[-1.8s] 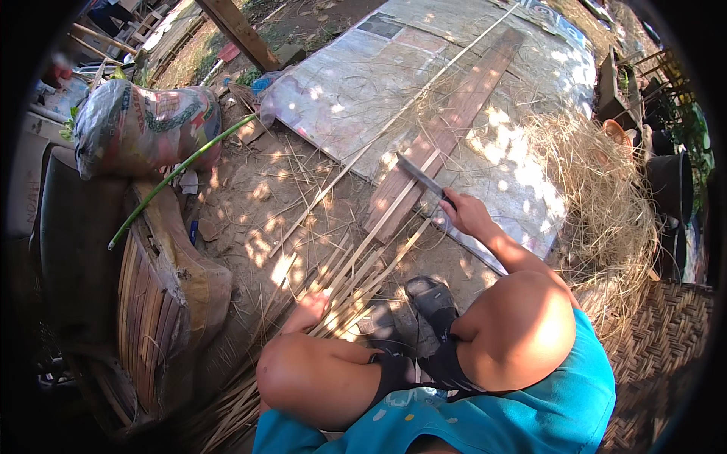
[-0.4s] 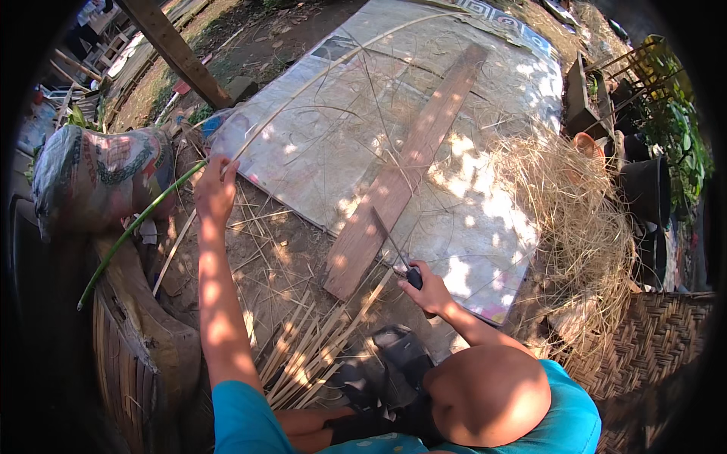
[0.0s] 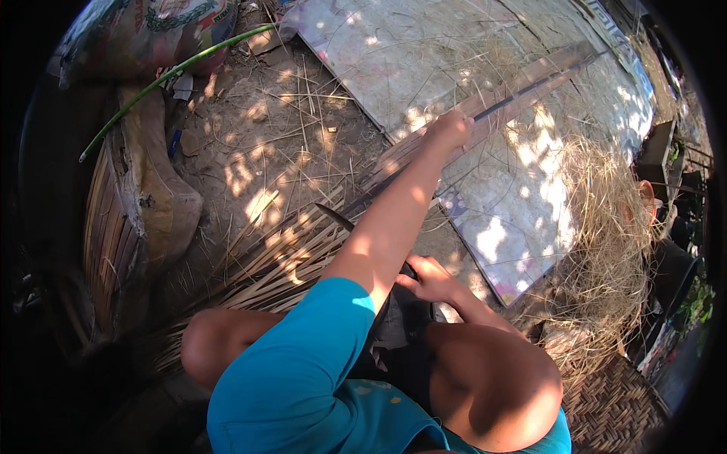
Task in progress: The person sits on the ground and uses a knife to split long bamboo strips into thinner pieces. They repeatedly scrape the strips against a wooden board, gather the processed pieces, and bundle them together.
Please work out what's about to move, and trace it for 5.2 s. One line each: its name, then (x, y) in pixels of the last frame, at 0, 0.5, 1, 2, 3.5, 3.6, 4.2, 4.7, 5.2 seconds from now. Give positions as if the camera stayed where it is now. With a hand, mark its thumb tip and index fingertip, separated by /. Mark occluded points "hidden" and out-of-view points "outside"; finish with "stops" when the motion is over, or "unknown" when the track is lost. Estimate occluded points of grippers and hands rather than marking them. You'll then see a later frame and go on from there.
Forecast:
knife with dark handle: (354, 229) (357, 250) (440, 157) (405, 186) (492, 154) (378, 218) (514, 154) (473, 158) (444, 169)
long thin bamboo strip: (477, 117) (494, 122) (480, 133) (462, 139) (461, 142) (444, 146) (445, 158) (426, 161) (415, 161)
left hand: (477, 121)/(470, 125) (492, 126)/(482, 125) (491, 126)/(484, 129) (492, 126)/(477, 128) (350, 213)/(343, 224) (344, 215)/(337, 229) (317, 239)/(309, 239) (277, 244)/(274, 261) (276, 244)/(267, 259)
right hand: (405, 268)/(403, 249) (411, 259)/(410, 245) (427, 222)/(421, 223) (404, 254)/(404, 251) (484, 185)/(491, 183) (437, 203)/(445, 195) (508, 186)/(512, 186) (471, 188)/(479, 179) (480, 184)/(486, 182)

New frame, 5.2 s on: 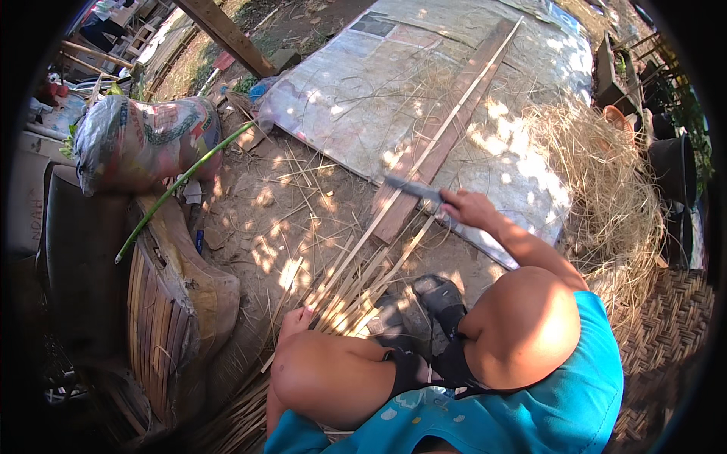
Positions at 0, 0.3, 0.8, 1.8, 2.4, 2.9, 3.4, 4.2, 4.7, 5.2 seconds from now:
knife with dark handle: (423, 192) (440, 179) (404, 218) (383, 254) (490, 135) (472, 135) (419, 193) (519, 135) (483, 136) (444, 167)
long thin bamboo strip: (395, 195) (388, 219) (385, 215) (371, 239) (356, 255) (359, 251) (355, 263) (347, 277) (348, 270) (336, 293)
left hand: (309, 308)/(306, 324) (326, 300)/(321, 306) (341, 270)/(342, 286) (312, 303)/(319, 317) (323, 302)/(323, 313) (340, 281)/(338, 291) (337, 291)/(336, 301) (314, 319)/(313, 325) (336, 294)/(329, 300) (320, 303)/(319, 320)
right hand: (456, 189)/(462, 185) (450, 203)/(454, 195) (434, 220)/(438, 209) (420, 241)/(422, 227) (494, 159)/(498, 159) (473, 165)/(479, 165) (436, 215)/(439, 203) (504, 151)/(510, 152) (484, 159)/(490, 158) (453, 191)/(457, 181)

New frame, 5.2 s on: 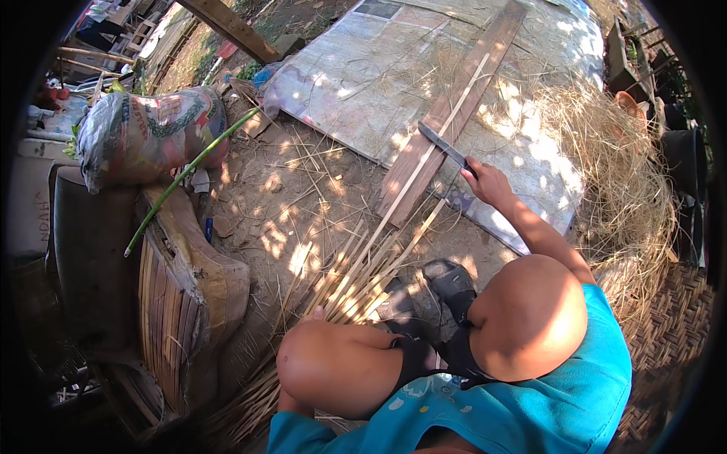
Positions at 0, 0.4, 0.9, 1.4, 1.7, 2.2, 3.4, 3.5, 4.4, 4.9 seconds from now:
knife with dark handle: (449, 150) (457, 142) (482, 126) (477, 123) (418, 185) (485, 127) (421, 169) (486, 122) (445, 161) (455, 159)
long thin bamboo strip: (344, 279) (344, 271) (336, 285) (345, 272) (350, 262) (341, 287) (340, 286) (337, 291) (304, 331) (292, 373)
left hand: (328, 290)/(328, 307) (341, 270)/(343, 283) (338, 283)/(336, 292) (351, 270)/(347, 269) (357, 255)/(358, 266) (341, 288)/(340, 299) (342, 292)/(342, 305) (335, 291)/(334, 306) (322, 298)/(321, 322) (293, 357)/(289, 356)
right hand: (459, 174)/(463, 163) (463, 167)/(468, 160) (493, 148)/(498, 142) (496, 141)/(503, 137) (443, 210)/(445, 201) (485, 150)/(490, 148) (441, 189)/(445, 179) (463, 161)/(470, 159) (464, 173)/(465, 161) (470, 165)/(473, 152)

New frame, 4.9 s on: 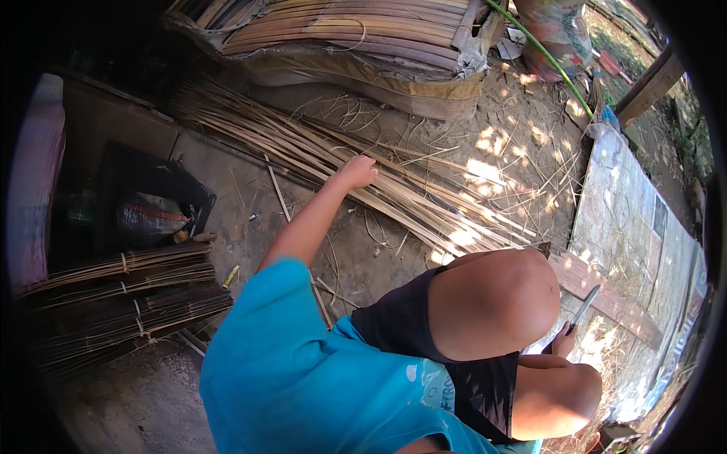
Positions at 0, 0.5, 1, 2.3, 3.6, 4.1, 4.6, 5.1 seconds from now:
knife with dark handle: (580, 312) (573, 325) stops
left hand: (378, 176)/(373, 169) (316, 226)/(297, 221) (290, 214)/(293, 222) (597, 127)/(600, 131) (572, 308)/(579, 311) (567, 317)/(575, 318) (616, 294)/(626, 286) (440, 155)/(438, 146)
right hand: (570, 323)/(575, 323) (609, 247)/(616, 230) (439, 201)/(450, 188) (421, 433)/(408, 431) (357, 381)/(360, 371) (377, 375)/(376, 367) (439, 390)/(434, 387) (546, 391)/(543, 392)

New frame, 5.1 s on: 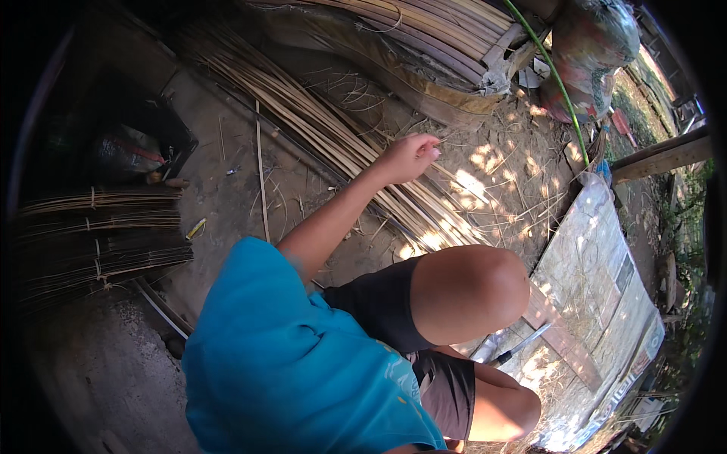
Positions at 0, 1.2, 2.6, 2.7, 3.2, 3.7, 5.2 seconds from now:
bundle of split bamboo strips: (346, 153) (353, 141) (338, 177) (340, 181) (343, 192) (341, 193) (532, 215)
left hand: (435, 155)/(435, 146) (325, 183)/(314, 179) (317, 171)/(343, 170) (320, 175)/(338, 177) (330, 181)/(340, 184) (331, 182)/(342, 185) (334, 83)/(361, 77)
right hand: (485, 400)/(481, 401) (395, 196)/(405, 184) (376, 235)/(387, 229) (377, 226)/(387, 222) (422, 192)/(426, 185) (413, 195)/(416, 191) (618, 337)/(630, 317)

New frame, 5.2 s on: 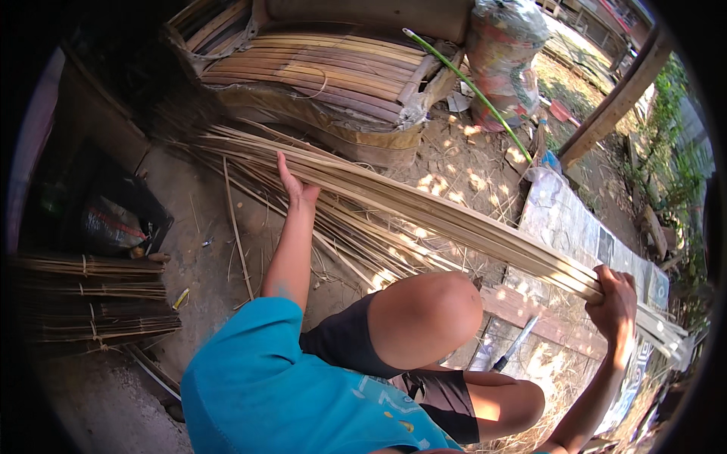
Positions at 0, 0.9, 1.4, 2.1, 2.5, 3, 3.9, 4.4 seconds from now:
bundle of split bamboo strips: (426, 210) (540, 236) (509, 283) (512, 304) (515, 305) (517, 303) (525, 312) (526, 314)
left hand: (274, 153)/(297, 144) (526, 204)/(551, 222) (406, 190)/(404, 191) (436, 244)/(434, 231) (437, 234)/(445, 225) (443, 244)/(456, 236) (512, 227)/(512, 234) (479, 268)/(481, 264)
right hand: (595, 298)/(599, 273) (617, 279)/(617, 236) (585, 331)/(586, 310) (590, 365)/(603, 330) (591, 363)/(603, 334) (599, 352)/(598, 331) (595, 356)/(595, 334) (593, 355)/(593, 333)

